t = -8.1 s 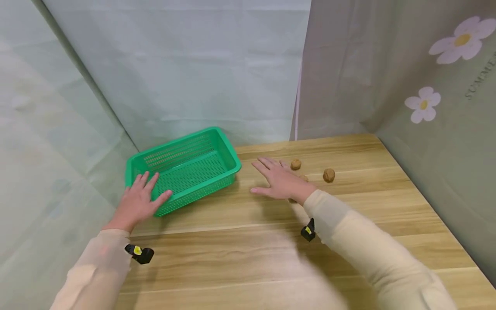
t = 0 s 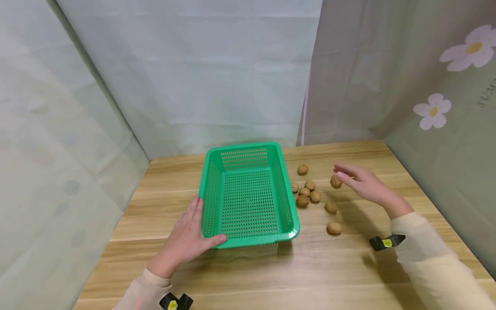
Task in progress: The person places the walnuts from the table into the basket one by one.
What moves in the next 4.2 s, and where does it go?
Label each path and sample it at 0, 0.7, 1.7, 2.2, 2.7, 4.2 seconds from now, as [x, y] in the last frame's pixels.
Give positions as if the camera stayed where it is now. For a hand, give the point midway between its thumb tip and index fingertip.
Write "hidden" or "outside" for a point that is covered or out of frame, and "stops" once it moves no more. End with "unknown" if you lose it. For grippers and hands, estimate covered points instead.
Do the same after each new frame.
small light brown walnut: [331, 208] [331, 208] [331, 208] [331, 206] [330, 205] [264, 163]

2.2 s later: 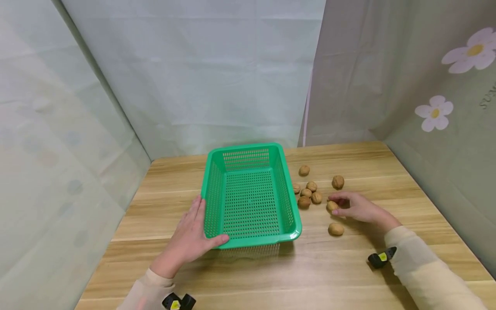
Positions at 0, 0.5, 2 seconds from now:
small light brown walnut: [332, 207] [332, 206] [266, 163]
right hand: [323, 206] [322, 208] [256, 166]

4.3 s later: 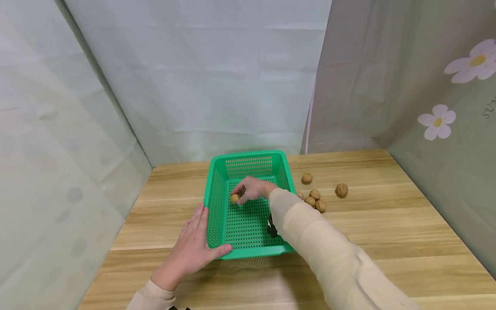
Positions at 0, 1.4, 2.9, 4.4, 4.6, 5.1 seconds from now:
large brown walnut: [342, 190] [342, 190] [342, 190] [342, 186] [339, 182] [328, 173]
right hand: [226, 200] [311, 162] [339, 187] [330, 186] [328, 183] [315, 174]

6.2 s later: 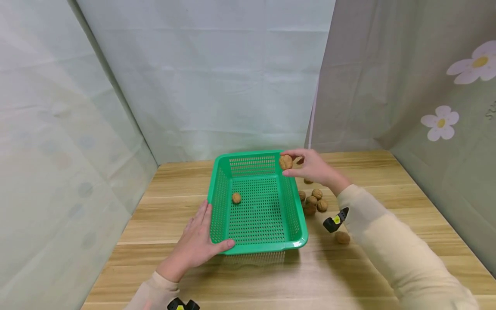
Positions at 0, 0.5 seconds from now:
large brown walnut: [286, 162] [261, 161]
right hand: [273, 164] [250, 164]

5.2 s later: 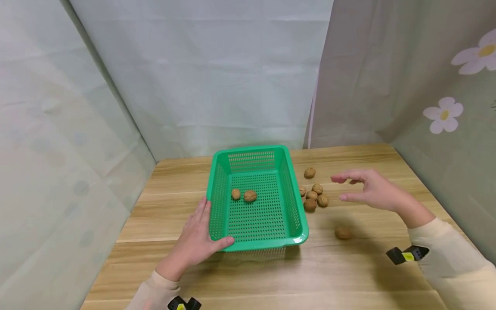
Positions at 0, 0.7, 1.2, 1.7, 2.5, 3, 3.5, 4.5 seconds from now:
oval light brown walnut: [343, 232] [343, 232] [343, 232] [343, 232] [343, 233] [342, 230] [339, 219] [309, 185]

